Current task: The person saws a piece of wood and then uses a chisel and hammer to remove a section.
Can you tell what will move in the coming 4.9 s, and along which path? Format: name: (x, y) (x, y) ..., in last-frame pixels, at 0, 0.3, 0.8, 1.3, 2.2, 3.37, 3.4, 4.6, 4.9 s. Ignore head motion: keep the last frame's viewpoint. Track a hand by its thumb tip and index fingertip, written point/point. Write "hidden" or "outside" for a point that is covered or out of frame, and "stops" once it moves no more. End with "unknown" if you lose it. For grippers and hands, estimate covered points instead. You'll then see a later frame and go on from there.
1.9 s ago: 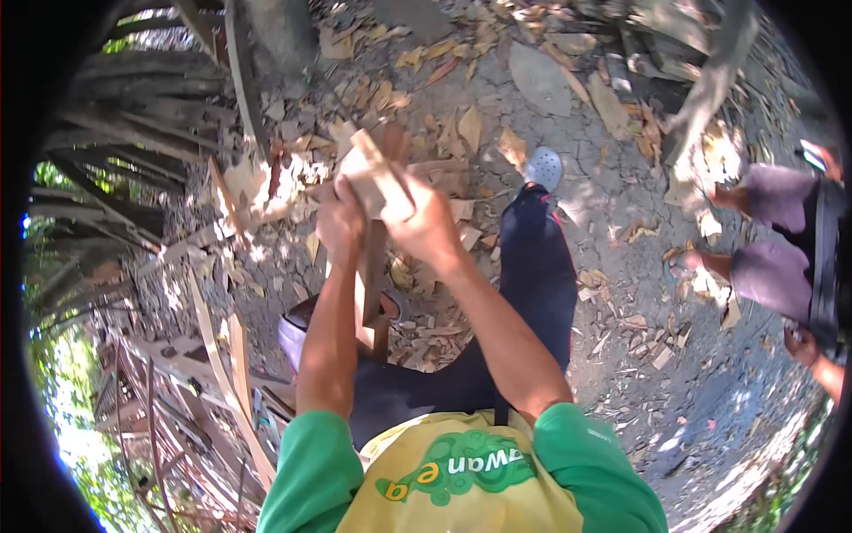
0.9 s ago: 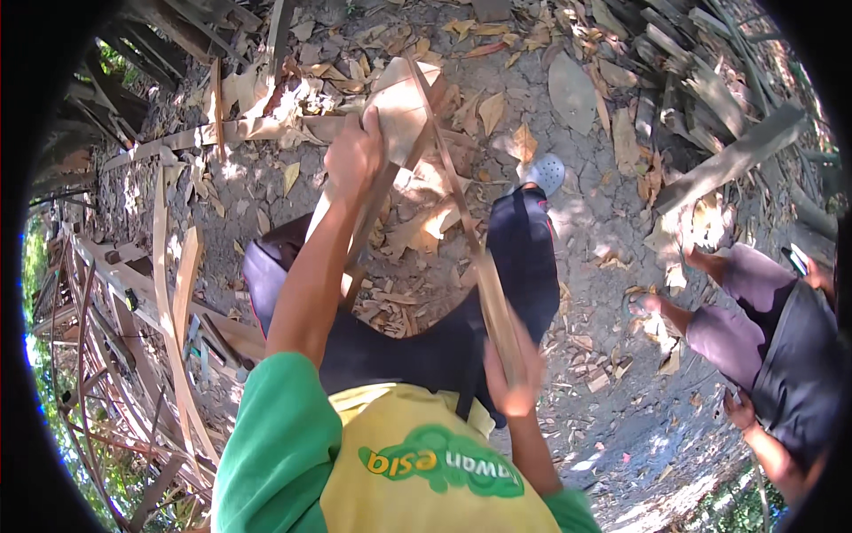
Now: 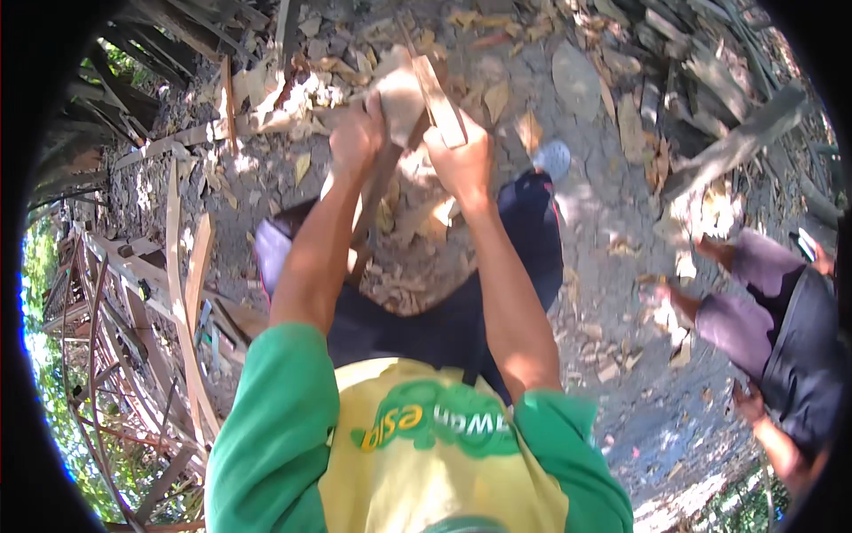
hand saw with wooden handle: (423, 69) (472, 201) (478, 224) (486, 243) (449, 140) (482, 233) (467, 193) (411, 42) (485, 249)
right hand: (442, 154)/(445, 135) (484, 264)/(495, 230) (487, 280)/(499, 242) (490, 304)/(505, 266) (469, 231)/(481, 201) (485, 281)/(497, 243) (474, 240)/(485, 207) (433, 123)/(441, 114) (490, 295)/(501, 255)

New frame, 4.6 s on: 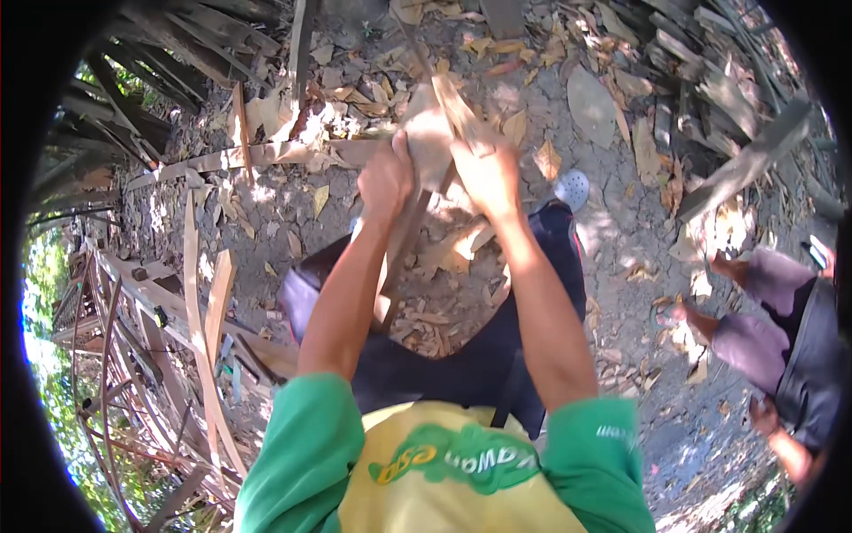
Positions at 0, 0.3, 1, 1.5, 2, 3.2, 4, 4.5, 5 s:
hand saw with wooden handle: (439, 83) (521, 300) (442, 86) (440, 84) (441, 83) (439, 84) (520, 277) (469, 147) (460, 118)
notched wooden plank: (411, 213) (409, 209) (423, 195) (415, 202) stops
right hand: (465, 169)/(471, 159) (525, 345)/(536, 306) (462, 151)/(473, 118) (471, 145)/(475, 119) (464, 141)/(475, 119) (461, 129)/(468, 108) (550, 378)/(563, 344) (504, 236)/(509, 217) (493, 198)/(493, 184)

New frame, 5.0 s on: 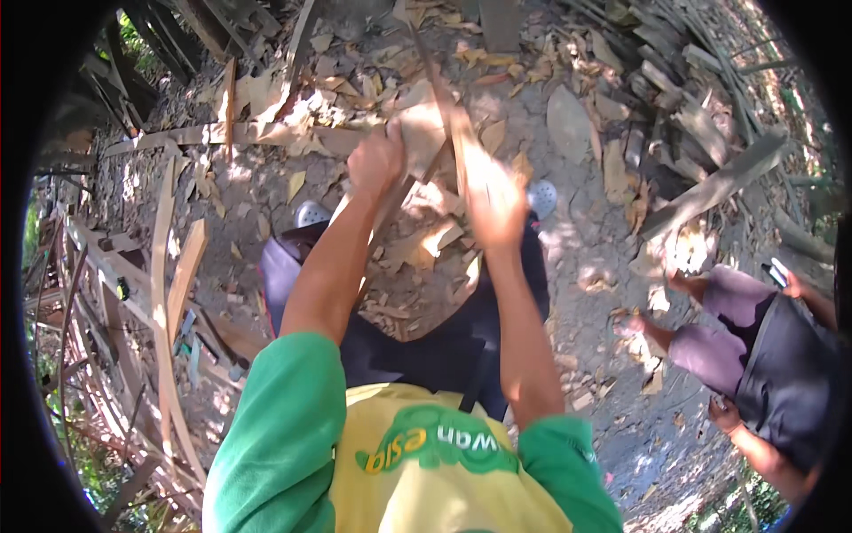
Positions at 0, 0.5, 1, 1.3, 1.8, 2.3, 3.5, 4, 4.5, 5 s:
hand saw with wooden handle: (453, 113) (446, 96) (441, 82) (493, 276) (496, 279) (495, 278) (469, 174) (443, 92) stops
right hand: (473, 189)/(474, 177) (463, 153)/(466, 149) (455, 151)/(461, 144) (494, 313)/(504, 290) (502, 327)/(511, 301) (498, 325)/(511, 301) (488, 255)/(495, 237) (458, 154)/(459, 145) (459, 150)/(463, 141) (462, 151)/(472, 128)

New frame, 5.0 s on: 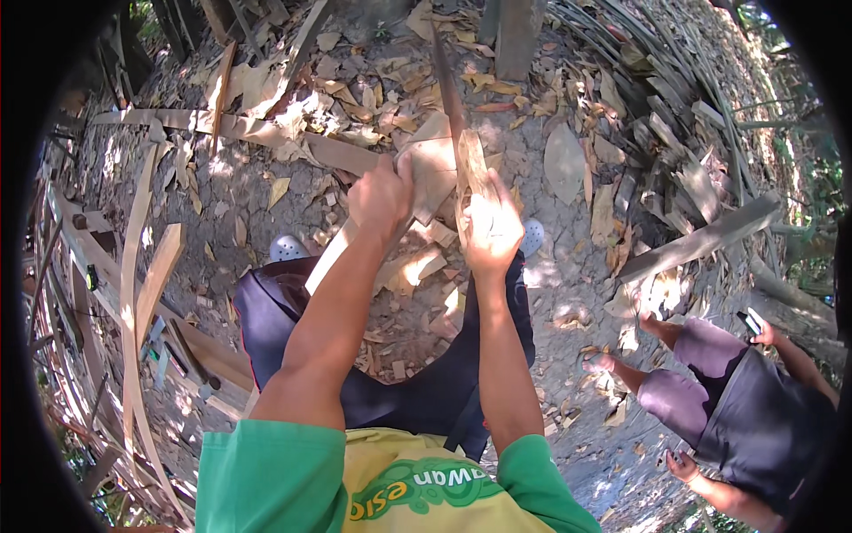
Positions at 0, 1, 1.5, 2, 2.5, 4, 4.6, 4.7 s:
hand saw with wooden handle: (462, 131) (463, 127) (462, 129) (466, 136) (467, 165) (492, 336) (482, 288) (466, 142)
right hand: (473, 201)/(486, 175) (478, 181)/(489, 163) (480, 183)/(493, 164) (480, 192)/(485, 171) (478, 242)/(489, 220) (498, 391)/(506, 368) (486, 325)/(494, 310) (480, 197)/(481, 176)

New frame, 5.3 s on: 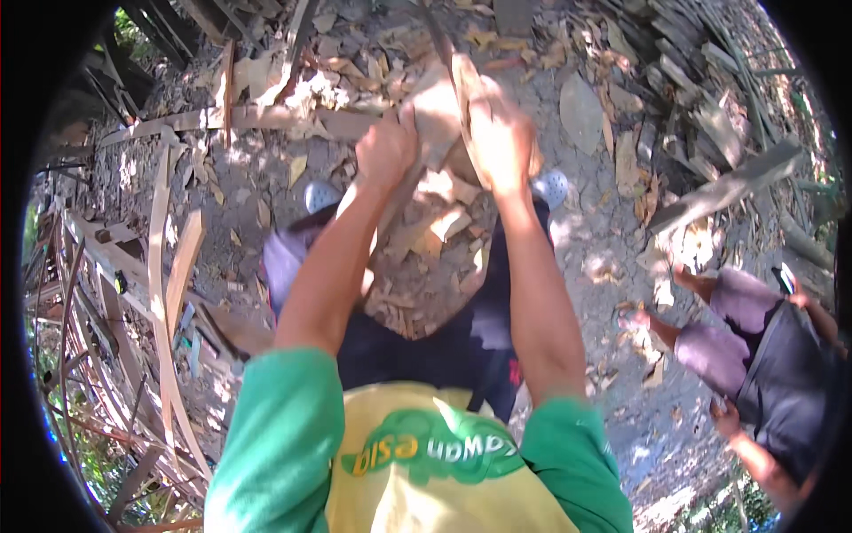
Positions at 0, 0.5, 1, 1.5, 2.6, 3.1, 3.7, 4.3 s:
hand saw with wooden handle: (458, 67) (457, 65) (463, 84) (474, 124) (461, 79) (466, 94) (457, 64) (467, 87)
right hand: (481, 106)/(480, 96) (476, 122)/(477, 112) (480, 148)/(490, 126) (499, 196)/(501, 180) (486, 137)/(487, 116) (491, 165)/(496, 153) (483, 137)/(482, 127) (495, 145)/(496, 133)

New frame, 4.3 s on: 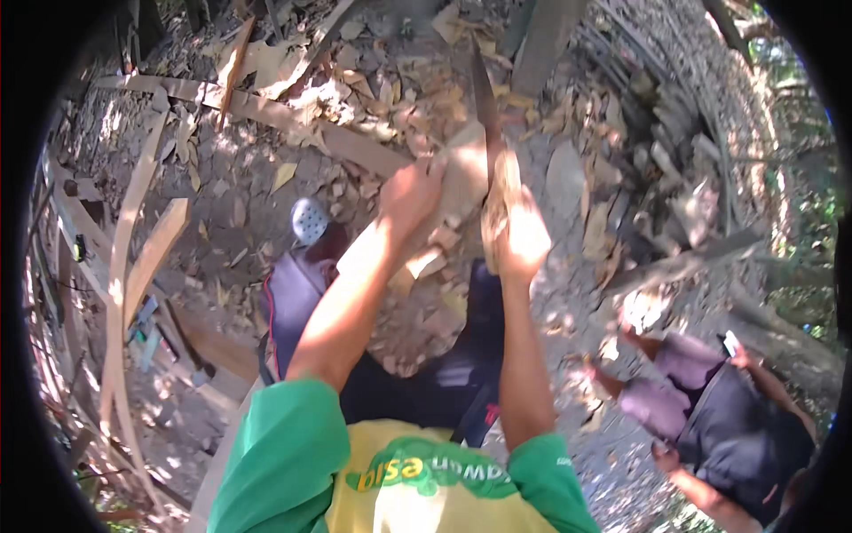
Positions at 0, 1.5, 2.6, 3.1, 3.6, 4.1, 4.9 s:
hand saw with wooden handle: (498, 152) (511, 305) (508, 331) (506, 317) (505, 307) (506, 283) (506, 171)
notched wooden plank: (423, 227) (414, 218) (409, 223) stops
left hand: (442, 156)/(424, 167) (436, 159)/(401, 183) (434, 158)/(398, 182) (435, 161)/(401, 185) (438, 158)/(401, 179) (435, 154)/(398, 175) (430, 159)/(394, 177)
right hand: (510, 213)/(513, 202) (527, 373)/(525, 347) (510, 384)/(517, 361) (516, 369)/(522, 349) (517, 368)/(526, 341) (516, 348)/(524, 324) (518, 238)/(518, 229)

